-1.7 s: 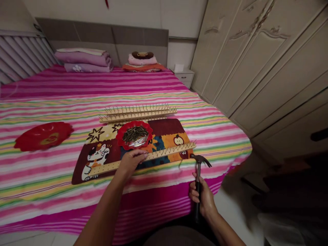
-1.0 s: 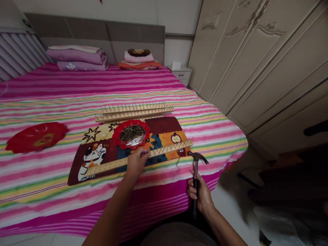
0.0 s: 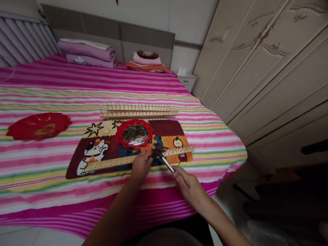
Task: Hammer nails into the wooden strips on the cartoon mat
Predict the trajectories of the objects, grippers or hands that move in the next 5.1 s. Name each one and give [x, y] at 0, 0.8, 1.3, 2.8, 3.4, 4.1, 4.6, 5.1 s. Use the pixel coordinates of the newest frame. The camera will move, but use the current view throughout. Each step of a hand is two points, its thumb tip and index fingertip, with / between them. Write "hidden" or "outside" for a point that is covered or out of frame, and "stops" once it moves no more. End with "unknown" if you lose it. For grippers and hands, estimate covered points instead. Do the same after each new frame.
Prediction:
claw hammer with black grip: [172, 169] [187, 184] [188, 185] [188, 185] [188, 185] [165, 163] [186, 187] [185, 186]
small metal nail: hidden hidden [140, 139] [146, 152] [147, 153] [147, 155] hidden hidden
left hand: [151, 157]/[153, 159] [141, 142]/[141, 145] [142, 139]/[140, 141] [149, 151]/[146, 152] [148, 152]/[147, 153] [147, 154]/[148, 155] [141, 147]/[143, 146] [142, 140]/[142, 143]
right hand: [175, 173]/[169, 170] [189, 185]/[185, 187] [188, 185]/[185, 185] [189, 186]/[185, 186] [189, 187]/[186, 188] [166, 165]/[161, 163] [189, 191]/[184, 188] [187, 188]/[183, 188]

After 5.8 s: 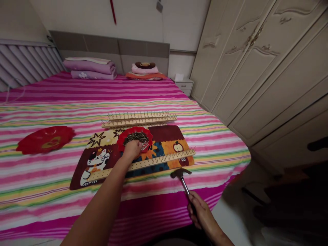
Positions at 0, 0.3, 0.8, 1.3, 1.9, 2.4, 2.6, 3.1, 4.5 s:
claw hammer with black grip: [188, 192] [187, 192] [187, 193] [188, 193] [182, 191] [171, 178] [184, 188] [188, 191] [188, 193]
small metal nail: hidden [138, 144] [142, 158] [148, 161] [149, 162] [150, 163] hidden hidden hidden
left hand: [141, 145]/[141, 148] [141, 144]/[139, 145] [144, 159]/[141, 158] [148, 162]/[148, 162] [149, 163]/[150, 164] [149, 164]/[150, 165] [147, 164]/[149, 163] [146, 144]/[146, 146] [146, 159]/[144, 159]
right hand: [189, 194]/[185, 193] [189, 194]/[185, 193] [189, 194]/[185, 193] [189, 194]/[185, 193] [184, 196]/[178, 193] [174, 182]/[168, 179] [187, 194]/[181, 190] [191, 194]/[186, 194] [190, 194]/[186, 193]

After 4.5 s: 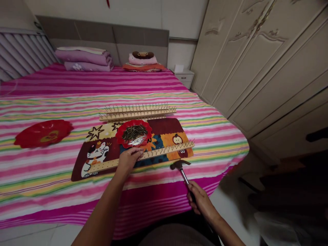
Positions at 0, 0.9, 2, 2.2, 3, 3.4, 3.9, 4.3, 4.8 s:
claw hammer with black grip: [187, 182] [160, 159] [186, 181] [186, 181] [185, 182] [186, 182] [185, 182] [184, 182] [160, 168]
small metal nail: hidden hidden hidden hidden [135, 144] [140, 154] [143, 154] [145, 156] hidden
left hand: [144, 151]/[143, 151] [144, 154]/[145, 156] [141, 140]/[141, 140] [141, 140]/[141, 141] [135, 147]/[135, 143] [142, 155]/[141, 153] [145, 155]/[143, 156] [144, 156]/[144, 158] [144, 157]/[145, 159]
right hand: [188, 183]/[185, 183] [161, 162]/[156, 160] [187, 183]/[184, 183] [187, 183]/[184, 183] [187, 183]/[184, 183] [187, 183]/[184, 183] [187, 183]/[184, 182] [185, 185]/[181, 183] [162, 170]/[157, 169]

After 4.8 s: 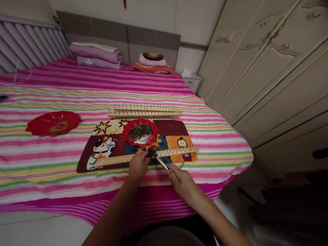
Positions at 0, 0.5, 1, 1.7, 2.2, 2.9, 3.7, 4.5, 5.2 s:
claw hammer with black grip: [166, 168] [187, 184] [186, 185] [185, 184] [185, 184] [186, 184] [186, 185] [160, 158] [187, 185]
small metal nail: hidden hidden hidden hidden hidden [140, 144] [144, 151] [145, 152] hidden
left hand: [148, 156]/[149, 158] [145, 153]/[147, 153] [146, 140]/[146, 141] [146, 139]/[145, 140] [147, 139]/[146, 140] [137, 146]/[140, 144] [145, 152]/[145, 153] [144, 153]/[145, 155] [139, 144]/[141, 143]
right hand: [168, 171]/[163, 169] [189, 187]/[184, 185] [188, 187]/[184, 186] [188, 186]/[184, 186] [188, 185]/[183, 185] [188, 186]/[184, 186] [188, 186]/[184, 185] [163, 162]/[158, 161] [189, 188]/[185, 187]

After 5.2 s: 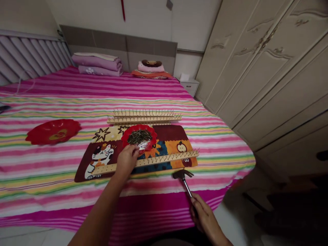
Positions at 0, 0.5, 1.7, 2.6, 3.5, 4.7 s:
claw hammer with black grip: [189, 193] [188, 191] [187, 193] [162, 176] [188, 190] [188, 191]
left hand: [138, 150]/[140, 150] [140, 142]/[141, 144] [144, 161]/[143, 161] [143, 164]/[145, 164] [138, 145]/[138, 146] [133, 149]/[136, 148]
right hand: [191, 196]/[187, 194] [190, 194]/[186, 194] [190, 195]/[186, 194] [165, 180]/[159, 178] [190, 194]/[186, 192] [190, 194]/[186, 192]

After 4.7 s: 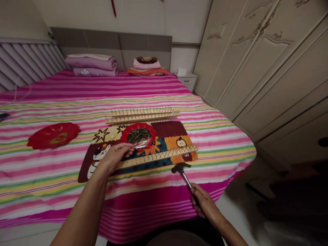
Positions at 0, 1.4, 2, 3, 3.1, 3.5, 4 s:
claw hammer with black grip: [189, 184] [188, 185] [153, 165] [188, 186] stops
small metal nail: [135, 146] [140, 158] [139, 160] hidden hidden hidden hidden
small metal nail: hidden hidden hidden hidden hidden [131, 151] [136, 162]
left hand: [131, 148]/[135, 146] [141, 157]/[141, 158] [140, 158]/[140, 163] [148, 142]/[148, 144] [147, 141]/[147, 143] [130, 152]/[132, 151] [137, 162]/[136, 161]
right hand: [191, 187]/[187, 186] [189, 189]/[186, 187] [156, 167]/[151, 166] [191, 189]/[187, 188] stops

